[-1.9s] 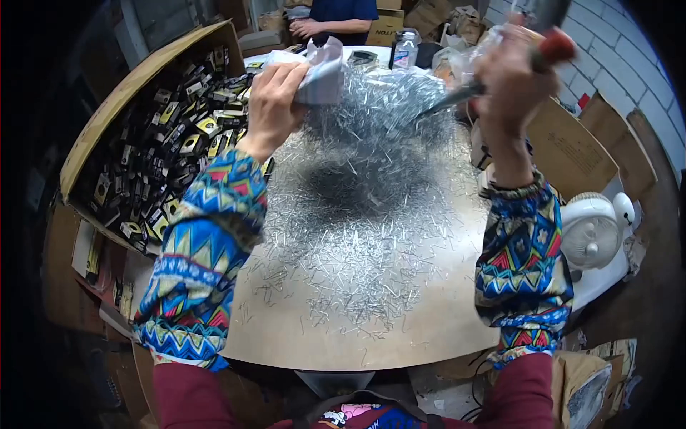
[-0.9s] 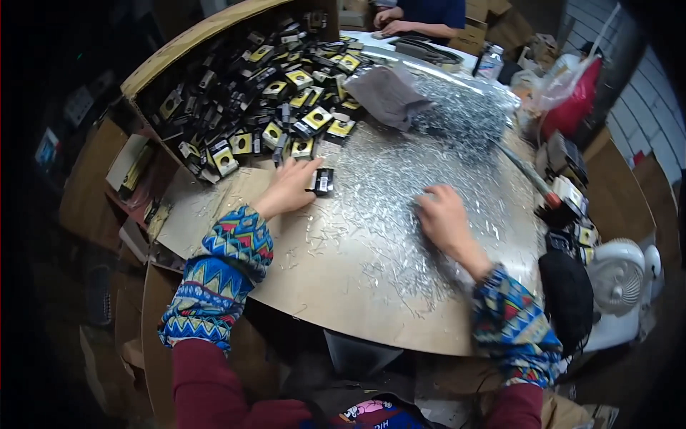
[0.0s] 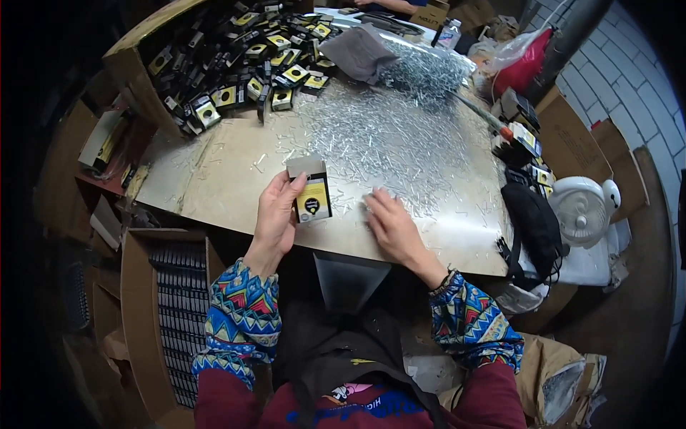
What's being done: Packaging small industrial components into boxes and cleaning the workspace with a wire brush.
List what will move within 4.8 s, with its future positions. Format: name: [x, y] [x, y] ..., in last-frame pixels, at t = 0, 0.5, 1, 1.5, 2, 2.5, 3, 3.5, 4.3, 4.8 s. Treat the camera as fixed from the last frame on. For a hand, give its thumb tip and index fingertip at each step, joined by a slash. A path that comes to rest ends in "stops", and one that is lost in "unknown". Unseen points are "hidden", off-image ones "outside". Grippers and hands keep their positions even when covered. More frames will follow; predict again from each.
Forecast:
small black and yellow box: [311, 197] [322, 324] [340, 331] [334, 325] [328, 320] [330, 304] [331, 299] [334, 291] [277, 228] [144, 179]
left hand: [298, 176]/[306, 172] [322, 314]/[323, 305] [339, 319]/[341, 311] [349, 332]/[325, 304] [340, 334]/[320, 296] [345, 314]/[315, 276] [346, 302]/[326, 274] [341, 297]/[327, 273] [296, 225]/[270, 205] [188, 143]/[183, 130]
right hand: [367, 217]/[366, 199] [364, 219]/[375, 196] [365, 273]/[356, 252] [349, 329]/[332, 316] [346, 304]/[346, 299] [348, 288]/[347, 282] [342, 299]/[340, 281] [342, 290]/[341, 278] [362, 255]/[356, 239] [394, 257]/[386, 247]

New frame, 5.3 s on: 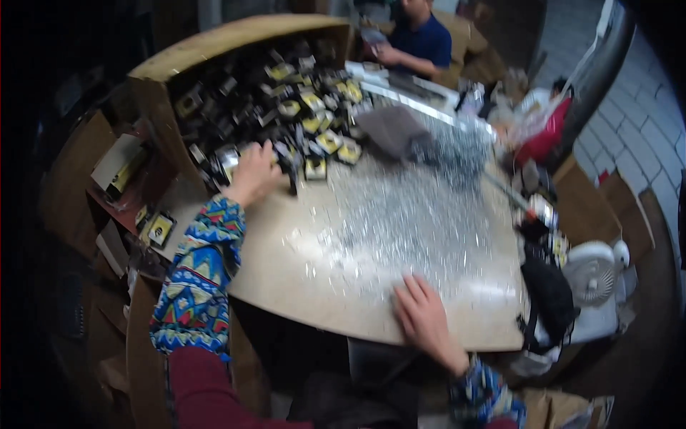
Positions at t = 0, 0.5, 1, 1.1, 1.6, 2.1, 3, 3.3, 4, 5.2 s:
small black and yellow box: hidden [289, 330] [348, 393] [355, 396] [360, 398] [359, 388] [363, 370] [372, 354] [376, 358] [367, 355]
left hand: [272, 167]/[268, 144] [284, 307]/[293, 303] [345, 387]/[349, 379] [352, 392]/[356, 384] [353, 389]/[357, 383] [367, 395]/[350, 375] [370, 375]/[358, 340] [379, 375]/[354, 331] [378, 368]/[366, 339] [374, 367]/[359, 327]
right hand: [398, 306]/[397, 286] [395, 298]/[392, 284] [389, 298]/[389, 276] [385, 301]/[388, 277] [380, 326]/[379, 305] [387, 371]/[377, 362] [376, 370]/[374, 363] [396, 344]/[393, 339] [379, 351]/[384, 342] [386, 344]/[387, 335]

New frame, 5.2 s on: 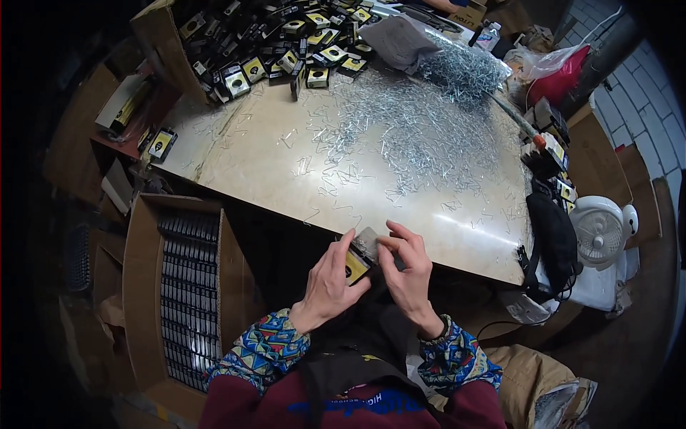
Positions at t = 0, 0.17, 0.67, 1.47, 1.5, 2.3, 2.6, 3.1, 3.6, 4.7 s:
small black and yellow box: [357, 263] [354, 262] [353, 260] [358, 260] [358, 261] [362, 258] [358, 261] [360, 252] [406, 218] [172, 145]
small black and yellow box: [296, 82] [296, 82] [296, 82] [296, 82] [296, 82] [296, 82] [296, 82] [296, 82] hidden [311, 117]
left hand: [364, 279]/[351, 229] [361, 276]/[350, 228] [364, 277]/[350, 230] [368, 275]/[350, 228] [369, 276]/[352, 229] [370, 272]/[359, 236] [368, 268]/[352, 237] [366, 257]/[354, 235] [392, 222]/[387, 194] [304, 129]/[305, 117]
right hand: [378, 251]/[380, 241] [379, 253]/[376, 243] [380, 251]/[383, 246] [380, 253]/[384, 241] [377, 256]/[380, 243] [372, 261]/[372, 244] [366, 259]/[368, 244] [367, 258]/[369, 245] [424, 225]/[426, 205] [418, 201]/[418, 181]

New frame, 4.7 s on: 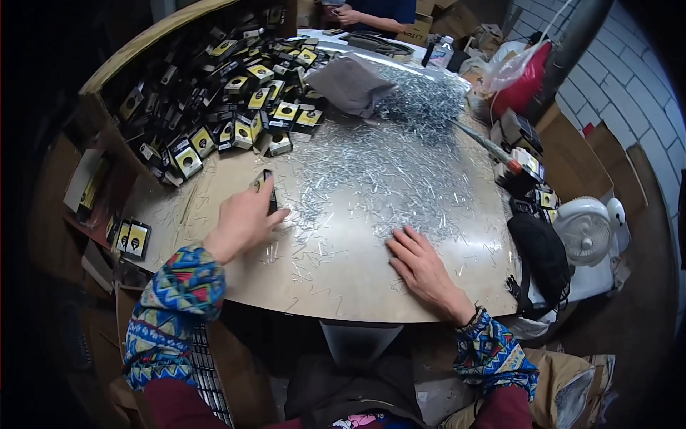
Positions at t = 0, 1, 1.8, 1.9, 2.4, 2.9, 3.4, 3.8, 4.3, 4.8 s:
small black and yellow box: [268, 193] [241, 204] [343, 378] [351, 381] [354, 377] [349, 372] [329, 370] [346, 353] [355, 331] [348, 332]
left hand: [263, 205]/[262, 191] [228, 215]/[239, 183] [341, 368]/[341, 359] [347, 369]/[347, 362] [361, 374]/[350, 360] [365, 373]/[339, 357] [347, 374]/[322, 346] [366, 358]/[340, 324] [367, 343]/[342, 305] [365, 337]/[340, 309]
right hand: [396, 259]/[393, 238] [367, 253]/[367, 226] [350, 286]/[356, 257] [347, 309]/[354, 280] [374, 282]/[378, 254] [363, 370]/[349, 355] [365, 359]/[360, 348] [362, 348]/[358, 340] [382, 312]/[379, 305] [367, 334]/[366, 320]

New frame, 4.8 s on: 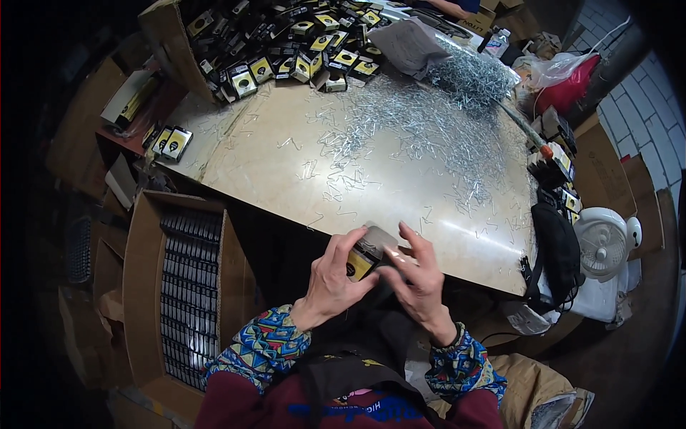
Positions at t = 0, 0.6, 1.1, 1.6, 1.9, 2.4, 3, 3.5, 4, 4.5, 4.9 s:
small black and yellow box: [362, 260] [355, 266] [355, 265] [359, 266] [356, 260] [330, 157] [184, 148] stops
small black and yellow box: [242, 83] [242, 83] [242, 83] [242, 83] [242, 83] [242, 83] [242, 83] [245, 90] [270, 192] [344, 324] [343, 317]
left hand: [377, 271]/[362, 231] [367, 276]/[351, 239] [371, 275]/[349, 237] [370, 275]/[349, 241] [366, 266]/[348, 236] [330, 160]/[321, 145] [224, 115]/[222, 108] [258, 105]/[246, 87] [256, 174]/[273, 172] [341, 313]/[346, 306] [353, 320]/[349, 305]
right hand: [380, 268]/[383, 249] [369, 266]/[369, 252] [368, 267]/[368, 250] [369, 264]/[369, 250] [365, 262]/[364, 249] [418, 192]/[421, 171] [464, 200]/[470, 180] [442, 196]/[447, 177] [398, 205]/[394, 183] [360, 234]/[369, 206] [400, 281]/[381, 264]

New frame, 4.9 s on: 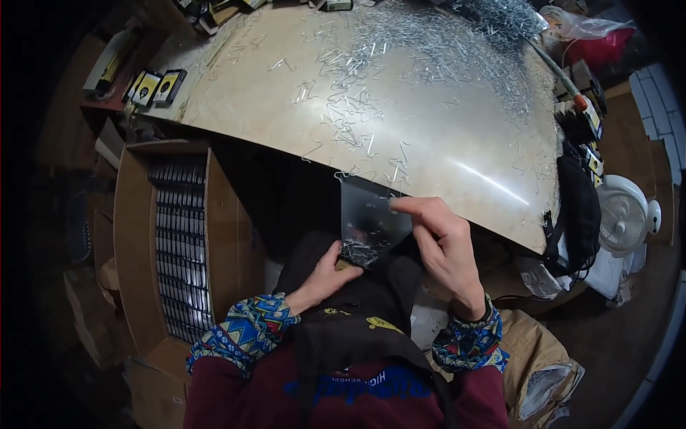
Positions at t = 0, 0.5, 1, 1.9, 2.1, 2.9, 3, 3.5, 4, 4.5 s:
small black and yellow box: [348, 263] [348, 253] [332, 247] [373, 194] [376, 199] [359, 187] [394, 190] [382, 184] [365, 197] [417, 193]
left hand: [359, 266]/[355, 248] [362, 270]/[346, 245] [353, 250]/[328, 208] [384, 219]/[361, 164] [388, 223]/[364, 170] [379, 211]/[355, 154] [396, 206]/[379, 150] [396, 203]/[372, 147] [378, 206]/[361, 168] [419, 209]/[412, 158]
right hand: [416, 225]/[396, 204] [364, 271]/[352, 247] [386, 242]/[379, 225] [409, 193]/[409, 179] [398, 198]/[400, 178] [395, 191]/[400, 174] [404, 189]/[409, 175] [400, 185]/[397, 168] [382, 192]/[385, 177] [441, 196]/[444, 182]

